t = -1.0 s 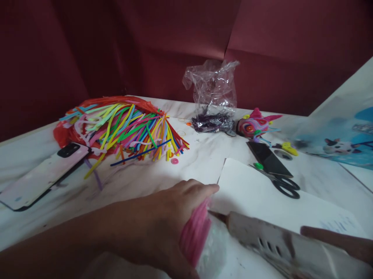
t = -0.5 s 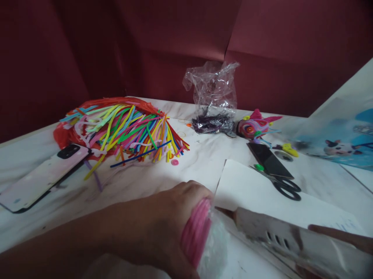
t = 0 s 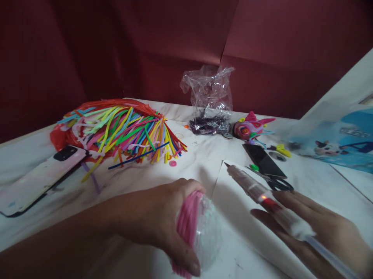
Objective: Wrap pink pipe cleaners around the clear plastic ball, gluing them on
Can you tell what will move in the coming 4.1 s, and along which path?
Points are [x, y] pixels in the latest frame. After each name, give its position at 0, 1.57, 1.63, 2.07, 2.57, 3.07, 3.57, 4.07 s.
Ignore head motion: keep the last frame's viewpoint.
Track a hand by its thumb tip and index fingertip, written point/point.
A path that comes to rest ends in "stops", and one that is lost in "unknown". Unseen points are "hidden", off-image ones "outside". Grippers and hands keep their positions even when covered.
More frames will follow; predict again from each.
clear plastic ball wrapped with pink pipe cleaners: [197, 232] [175, 258] [174, 256] [180, 255] [190, 228] [186, 224] stops
white hot glue gun: [269, 203] [228, 218] stops
left hand: outside/[209, 205] outside/[188, 229] outside/[191, 224] outside/[200, 216] [188, 276]/[201, 198] [183, 263]/[195, 195] [182, 265]/[195, 195] [182, 264]/[194, 203]
right hand: [260, 208]/[256, 195] [188, 237]/[198, 246] [193, 242]/[208, 246] unknown

